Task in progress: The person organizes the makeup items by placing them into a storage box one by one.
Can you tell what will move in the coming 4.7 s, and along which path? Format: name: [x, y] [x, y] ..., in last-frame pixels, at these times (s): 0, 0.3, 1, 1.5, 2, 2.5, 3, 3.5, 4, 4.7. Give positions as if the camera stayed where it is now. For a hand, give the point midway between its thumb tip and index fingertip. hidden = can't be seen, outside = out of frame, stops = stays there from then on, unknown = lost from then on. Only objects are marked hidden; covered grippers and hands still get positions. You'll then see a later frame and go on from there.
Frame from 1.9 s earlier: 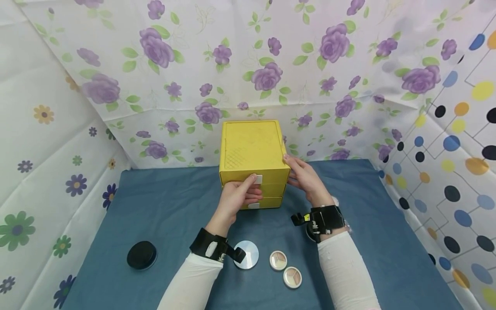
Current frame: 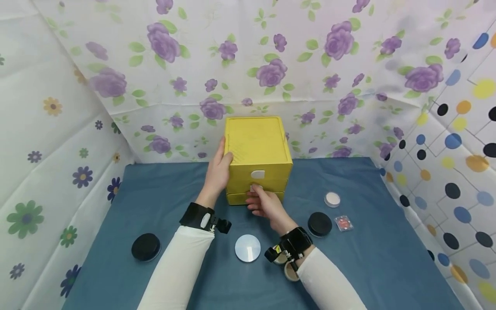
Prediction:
yellow drawer with white tab: [257, 187] [257, 189] [258, 197] stops
small round pale pink compact: [332, 200] [332, 200] [332, 200] [332, 200] [332, 200] [332, 200] [332, 200] [329, 197] [328, 197] [312, 193]
right hand: [247, 189] [247, 192] [250, 209] [250, 211] [251, 215] [281, 215] [327, 188] [318, 193] [315, 196] [307, 187]

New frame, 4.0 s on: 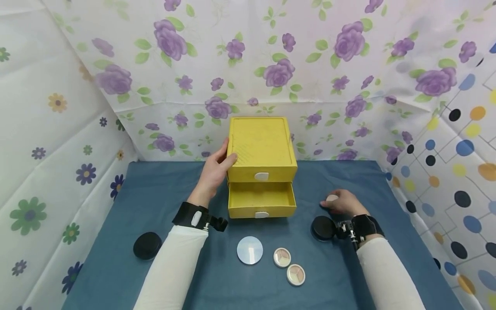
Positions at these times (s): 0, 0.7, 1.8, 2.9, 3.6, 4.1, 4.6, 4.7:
small round pale pink compact: [332, 201] [317, 197] [251, 199] [245, 203] [242, 204] stops
right hand: [319, 199] [311, 190] [246, 193] [240, 198] stops

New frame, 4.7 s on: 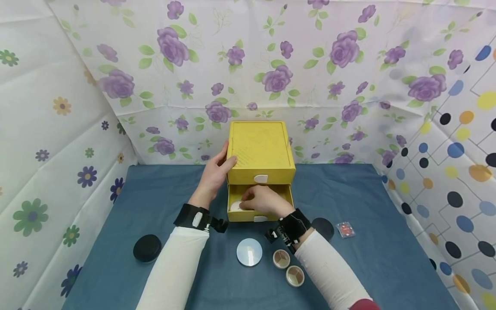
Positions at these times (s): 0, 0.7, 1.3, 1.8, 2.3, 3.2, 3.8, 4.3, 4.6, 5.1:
right hand: [238, 203] [239, 201] [251, 198] [278, 194] [319, 198] [337, 220] [338, 222] [339, 223] [341, 226] [342, 227]

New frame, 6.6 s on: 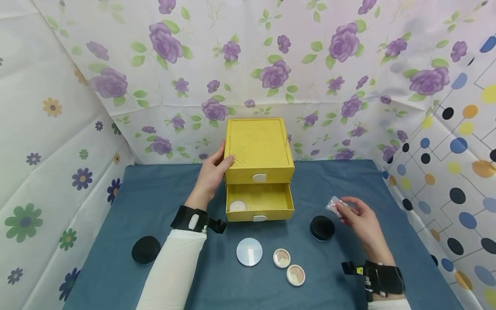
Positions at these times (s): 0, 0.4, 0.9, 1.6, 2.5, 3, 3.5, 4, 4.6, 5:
clear square case of pink makeup: [336, 207] [305, 201] [278, 196] [260, 200] [257, 204] [254, 207] stops
right hand: [333, 200] [301, 193] [275, 190] [255, 196] [251, 202] [250, 204] [249, 203] [249, 197] [281, 186] [306, 202]

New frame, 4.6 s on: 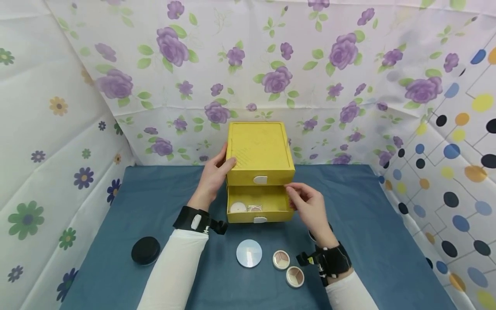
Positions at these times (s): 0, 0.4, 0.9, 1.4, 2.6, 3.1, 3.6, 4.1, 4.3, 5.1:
round beige concealer palette: [281, 260] [281, 260] [281, 260] [281, 259] [284, 256] [288, 251] [290, 246] [293, 233] [292, 230] [289, 214]
right hand: [282, 188] [306, 204] [286, 239] [273, 252] [279, 252] [280, 247] [284, 237] [287, 224] [287, 219] [284, 207]

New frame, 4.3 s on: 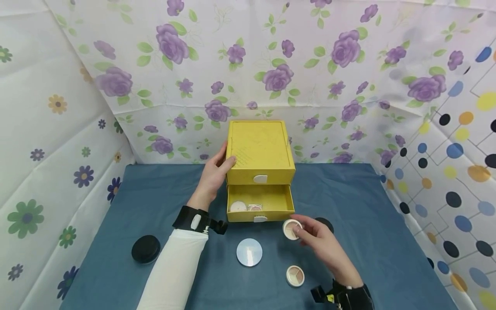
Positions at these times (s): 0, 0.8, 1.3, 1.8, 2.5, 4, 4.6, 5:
round beige concealer palette: [292, 229] [289, 214] [278, 200] [272, 204] stops
right hand: [287, 219] [284, 206] [271, 191] [263, 201] [264, 205] [268, 197] [281, 192] [291, 197]

